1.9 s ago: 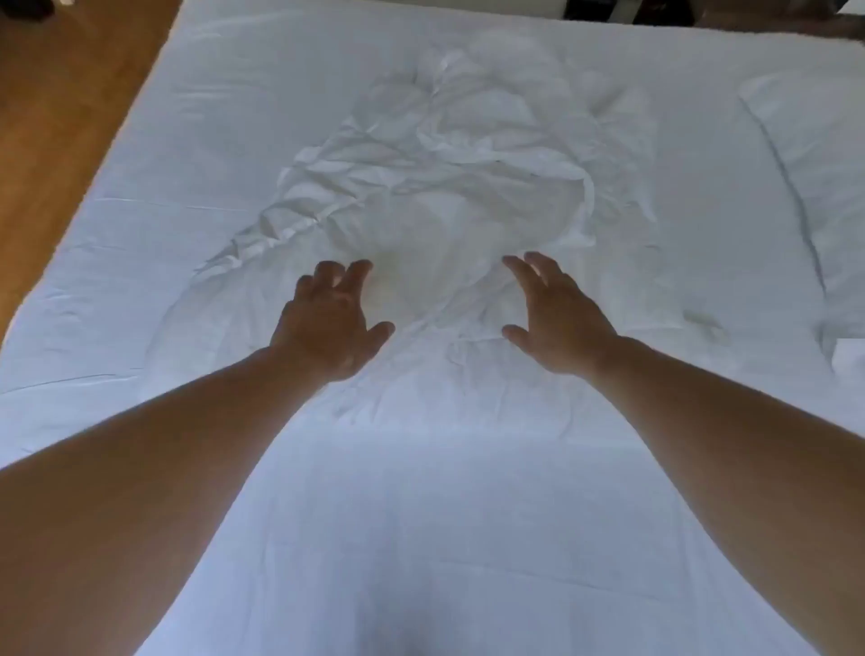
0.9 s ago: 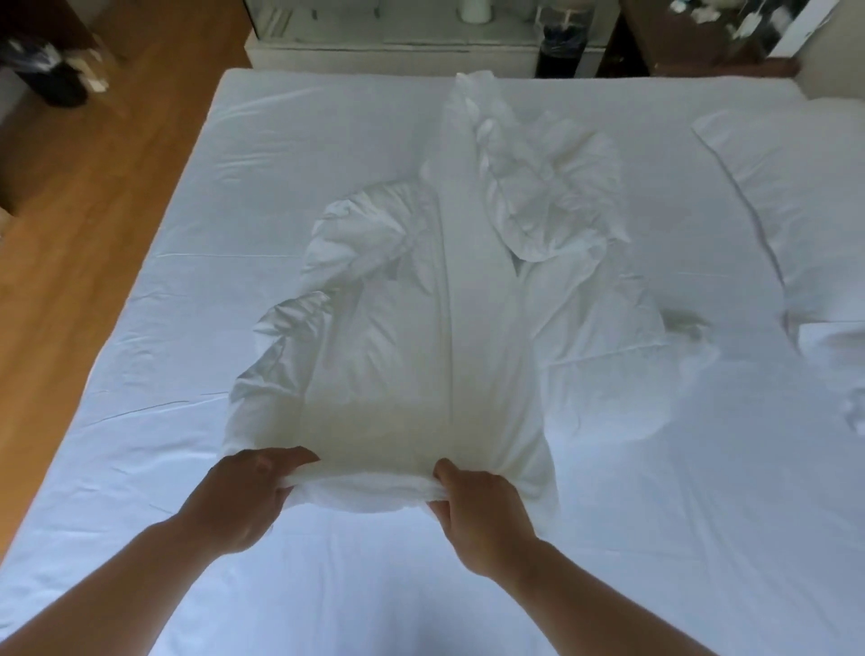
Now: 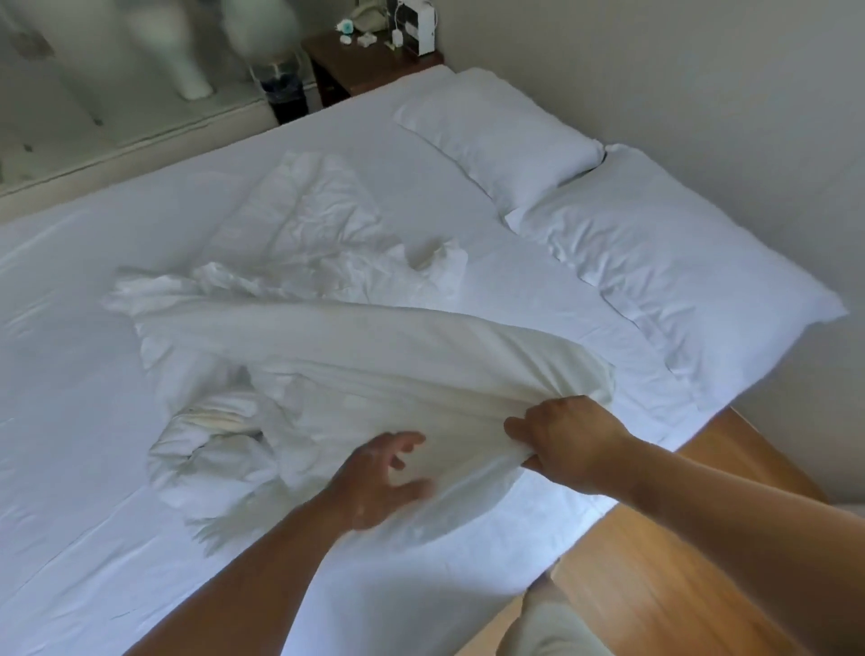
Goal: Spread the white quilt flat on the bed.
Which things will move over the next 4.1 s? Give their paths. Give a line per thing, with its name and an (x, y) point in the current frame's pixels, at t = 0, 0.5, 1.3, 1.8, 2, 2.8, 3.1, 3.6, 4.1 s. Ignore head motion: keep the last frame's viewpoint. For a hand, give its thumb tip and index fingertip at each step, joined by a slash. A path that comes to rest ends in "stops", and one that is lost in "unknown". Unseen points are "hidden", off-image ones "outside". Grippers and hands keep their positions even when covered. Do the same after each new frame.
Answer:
white quilt: (338, 365) (424, 330) (409, 363) (450, 374) (509, 382) (477, 401) (486, 354) (428, 356) (428, 356)
left hand: (432, 488)/(425, 438) (538, 355)/(538, 341) (475, 440)/(485, 404) (584, 296)/(574, 297) (625, 270)/(618, 267) (561, 306)/(551, 300) unknown
right hand: (525, 462)/(529, 442) (676, 470)/(659, 448) (669, 439)/(693, 442) (711, 439)/(727, 454) (721, 406)/(743, 423) (673, 393)/(681, 388) (663, 335)/(672, 320) (606, 433)/(600, 412) (453, 491)/(434, 462)

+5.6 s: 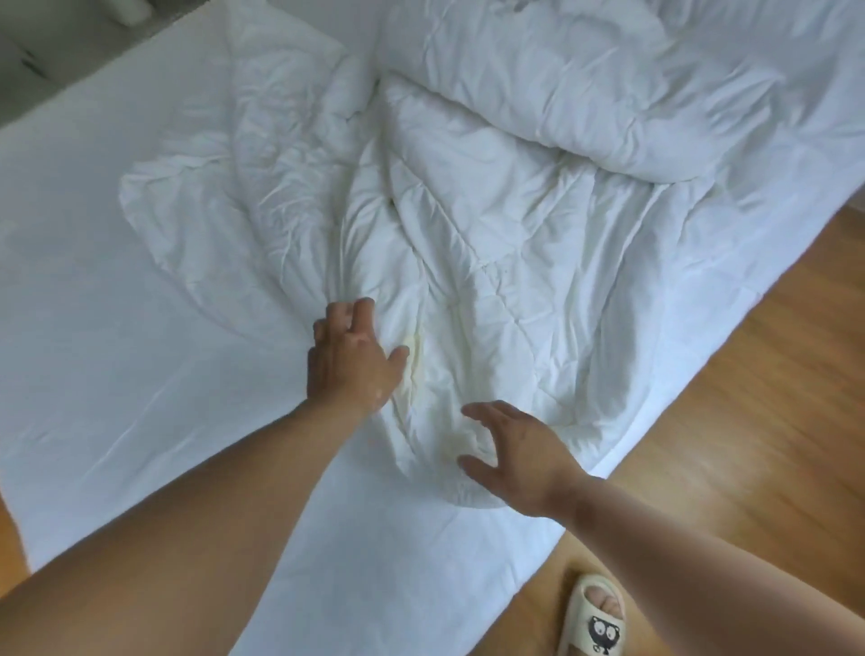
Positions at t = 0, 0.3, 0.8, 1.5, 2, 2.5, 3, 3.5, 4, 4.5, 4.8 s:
white quilt: (473, 203) (469, 226) (433, 251) (386, 299) (383, 291) (273, 419) (167, 482) (260, 442) (235, 473) (286, 424) (286, 424)
left hand: (403, 347)/(369, 307) (398, 304)/(364, 238) (317, 416)/(320, 363) (255, 535)/(294, 490) (301, 392)/(319, 392) outside outside/(113, 633) (138, 496)/(172, 479) outside (77, 511)/(127, 469) (116, 414)/(155, 386)
right hand: (457, 458)/(462, 407) (372, 386)/(417, 354) (326, 508)/(360, 506) (310, 612)/(337, 538) (284, 471)/(325, 449) outside outside outside outside outside (69, 528)/(132, 510)

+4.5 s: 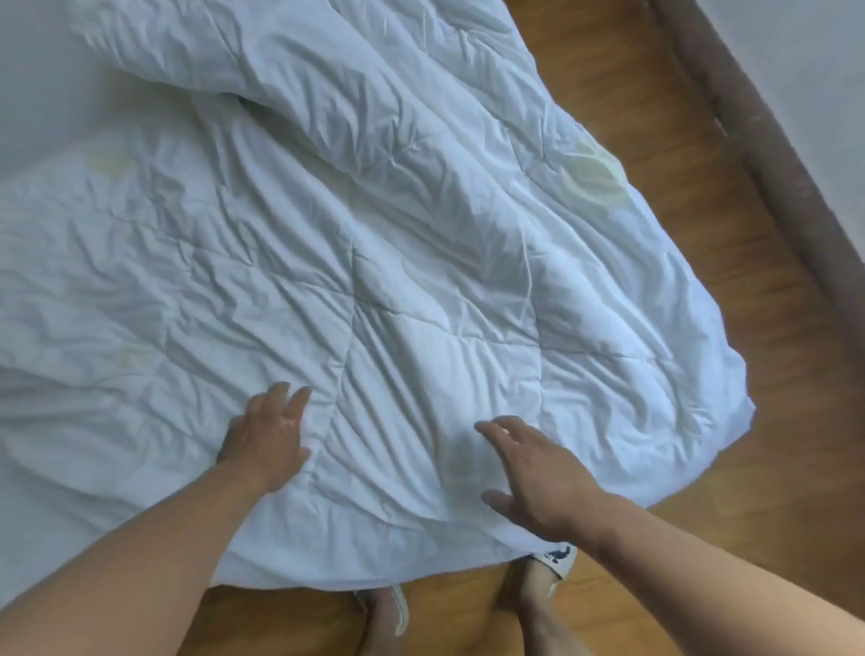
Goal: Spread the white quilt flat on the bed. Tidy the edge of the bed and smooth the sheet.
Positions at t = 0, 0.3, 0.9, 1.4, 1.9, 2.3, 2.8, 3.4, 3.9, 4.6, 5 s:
white quilt: (351, 271) (351, 271) (315, 296) (308, 349) (456, 213) stops
left hand: (314, 441)/(304, 383) (238, 405)/(236, 357) (197, 418)/(214, 413) (152, 646)/(162, 635) outside outside outside outside outside outside outside
right hand: (481, 491)/(476, 418) (327, 445)/(347, 385) (303, 458)/(313, 453) (290, 627)/(295, 624) outside outside outside outside outside outside outside

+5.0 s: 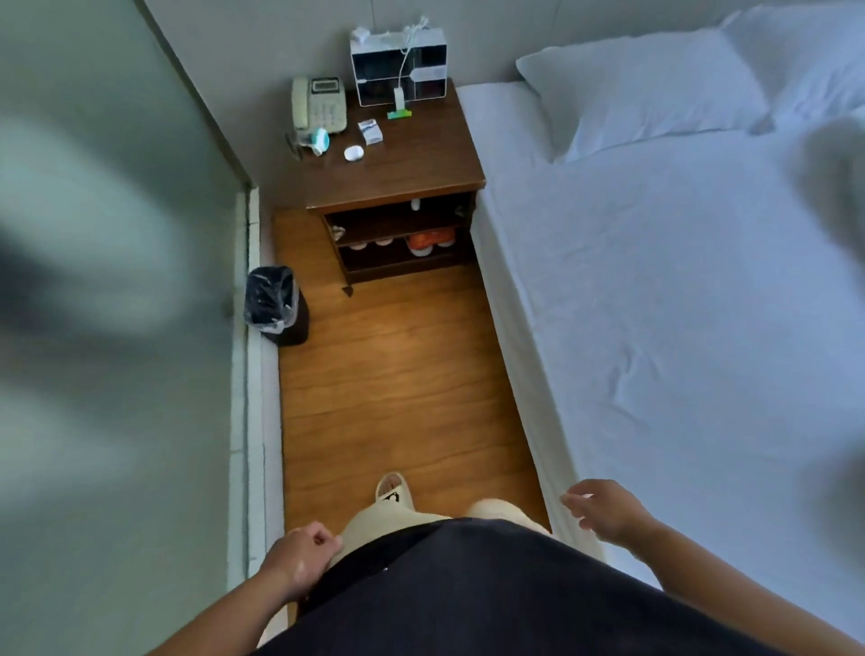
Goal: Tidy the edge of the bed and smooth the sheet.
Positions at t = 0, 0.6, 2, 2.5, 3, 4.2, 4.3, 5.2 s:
white quilt: (763, 335) (763, 335) (763, 335) outside outside (818, 252) (821, 250) (734, 288)
left hand: (341, 539)/(332, 556) (412, 271)/(402, 277) (774, 216)/(788, 207) (791, 217)/(805, 208) (789, 218)/(805, 209) (639, 194)/(638, 195) (641, 183)/(641, 177) (571, 179)/(576, 165)
right hand: (560, 492)/(562, 499) (565, 332)/(565, 339) (770, 237)/(798, 245) outside (810, 232)/(805, 250) unknown

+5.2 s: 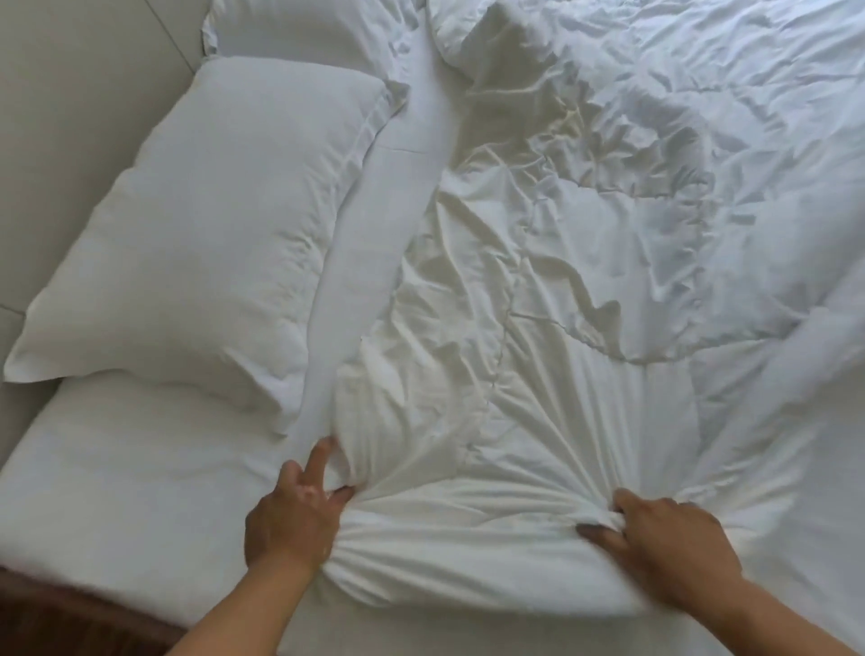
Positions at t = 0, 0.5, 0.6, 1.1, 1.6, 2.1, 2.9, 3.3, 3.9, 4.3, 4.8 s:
white quilt: (622, 277) (588, 365) (589, 367) (627, 371) (614, 343) (583, 366) (548, 358) (548, 358) (626, 341) (765, 377) outside
left hand: (353, 476)/(324, 435) (339, 510)/(295, 497) (337, 520)/(301, 513) (364, 581)/(316, 530) (319, 412)/(295, 421) (327, 556)/(284, 539) (409, 585)/(403, 511) outside/(842, 624) outside outside outside
right hand: (578, 524)/(622, 520) outside/(626, 596) (626, 621)/(628, 582) outside outside outside/(615, 648) outside outside outside outside outside

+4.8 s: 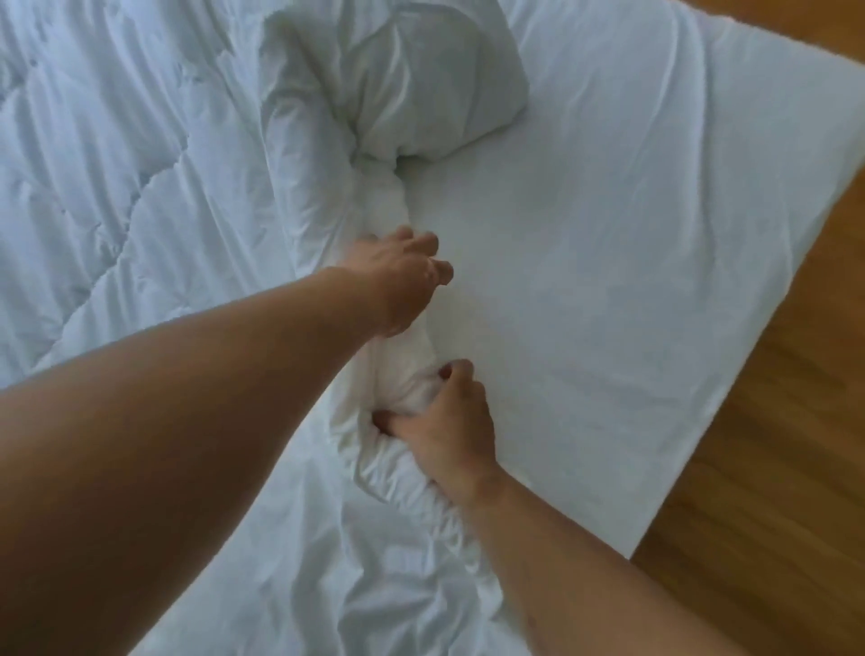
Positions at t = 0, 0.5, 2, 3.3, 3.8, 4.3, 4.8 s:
white quilt: (216, 230) (239, 184) outside outside outside (500, 73) outside
left hand: (412, 291)/(455, 268) (519, 334)/(521, 303) (678, 9)/outside (576, 23)/(539, 54) outside/(647, 7) (735, 38)/(661, 35) outside
right hand: (370, 417)/(437, 380) (537, 416)/(598, 416) (711, 48)/(709, 28) outside outside outside outside

